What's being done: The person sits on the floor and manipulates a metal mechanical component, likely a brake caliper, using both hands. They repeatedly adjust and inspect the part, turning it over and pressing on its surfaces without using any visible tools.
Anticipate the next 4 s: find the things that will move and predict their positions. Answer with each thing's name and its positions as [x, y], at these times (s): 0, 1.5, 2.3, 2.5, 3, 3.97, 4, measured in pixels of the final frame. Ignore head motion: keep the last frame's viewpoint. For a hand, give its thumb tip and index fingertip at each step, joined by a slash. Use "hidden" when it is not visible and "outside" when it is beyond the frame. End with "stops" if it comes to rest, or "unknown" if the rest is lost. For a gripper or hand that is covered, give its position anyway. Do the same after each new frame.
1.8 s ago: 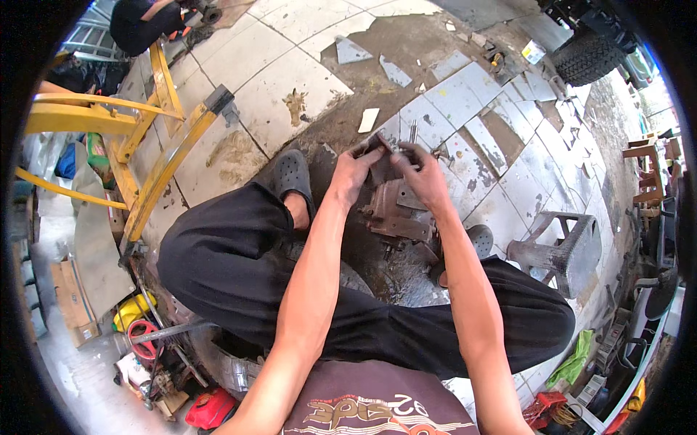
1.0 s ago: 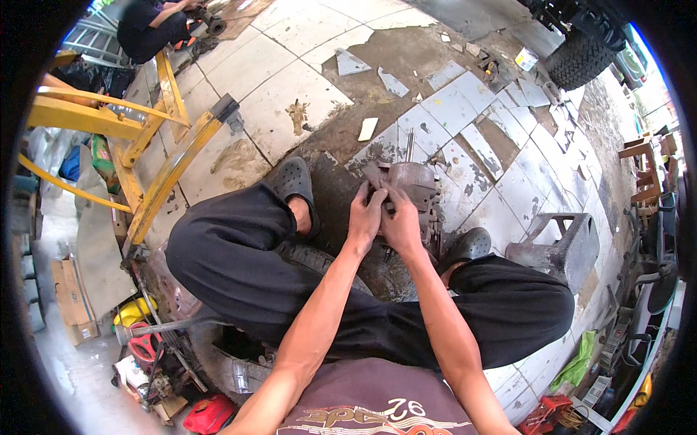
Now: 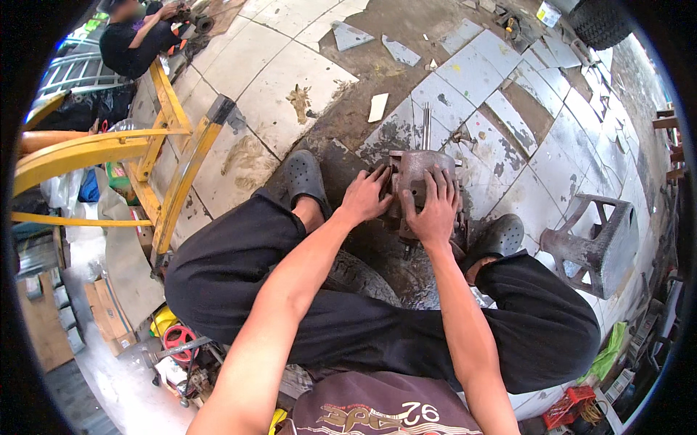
left hand: [388, 197]/[387, 167] [388, 185]/[381, 165] [412, 171]/[392, 175] [405, 156]/[385, 163] [415, 169]/[394, 164] [407, 151]/[385, 161] [408, 148]/[385, 158]

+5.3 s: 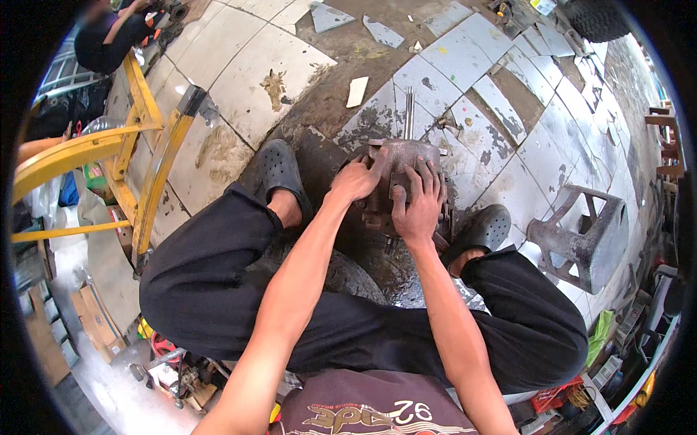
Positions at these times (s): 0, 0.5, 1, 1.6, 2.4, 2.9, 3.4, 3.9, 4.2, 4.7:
small brown piece of sandpaper: [357, 161] [356, 162] [356, 160] [352, 159] [348, 164] [351, 162] [355, 166] [350, 170] [348, 172] [355, 164]
left hand: [386, 148]/[369, 159] [391, 160]/[365, 153] [387, 162]/[363, 156] [389, 175]/[359, 151] [385, 169]/[360, 150] [376, 171]/[357, 154] [381, 175]/[361, 157] [379, 176]/[353, 157] [377, 185]/[357, 162] [373, 180]/[360, 153]

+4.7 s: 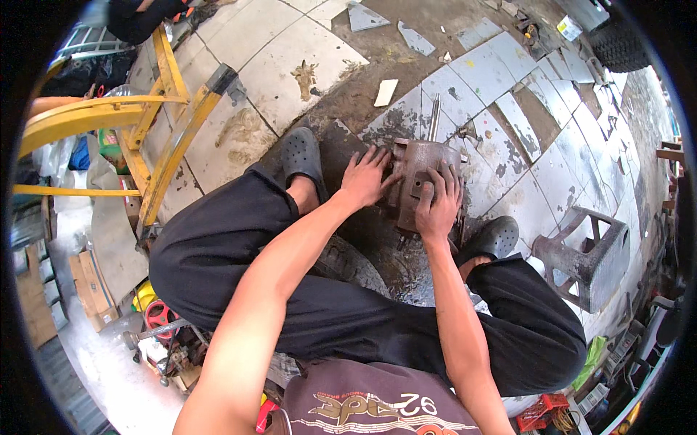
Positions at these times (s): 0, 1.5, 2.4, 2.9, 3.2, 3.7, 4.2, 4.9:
small brown piece of sandpaper: [381, 161] [376, 160] [385, 164] [397, 165] [393, 162] [405, 157] hidden hidden
left hand: [396, 178]/[387, 152] [378, 174]/[383, 152] [387, 181]/[385, 159] [400, 171]/[378, 170] [398, 170]/[380, 168] [408, 158]/[391, 165] [405, 139]/[389, 158] [400, 145]/[383, 162]

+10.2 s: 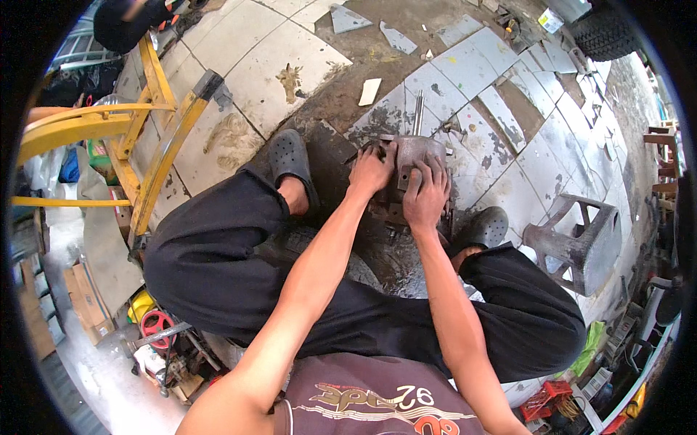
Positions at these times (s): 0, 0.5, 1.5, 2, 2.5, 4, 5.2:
left hand: [395, 145]/[377, 146] [399, 144]/[376, 146] [399, 150]/[376, 149] [397, 143]/[375, 145] [404, 142]/[376, 155] [415, 154]/[383, 157] [402, 155]/[375, 155]

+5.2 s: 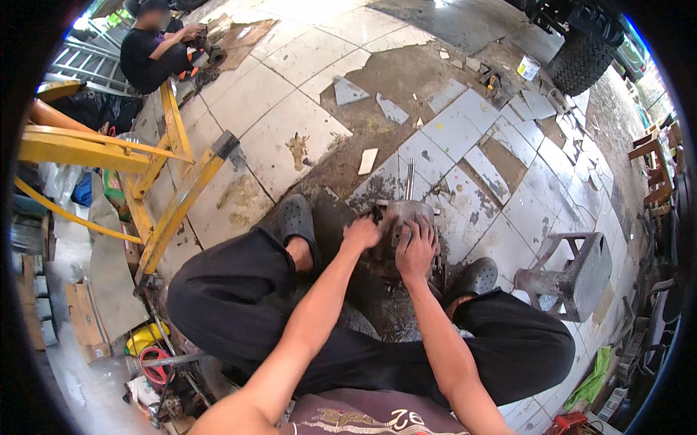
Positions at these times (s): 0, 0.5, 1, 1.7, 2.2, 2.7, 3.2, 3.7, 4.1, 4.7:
left hand: [397, 217]/[374, 219] [395, 231]/[372, 217] [402, 225]/[378, 218] [395, 203]/[373, 215] [396, 209]/[377, 216] [403, 215]/[378, 214] [398, 218]/[379, 225] [395, 207]/[374, 226] [398, 214]/[379, 215] [399, 212]/[375, 220]

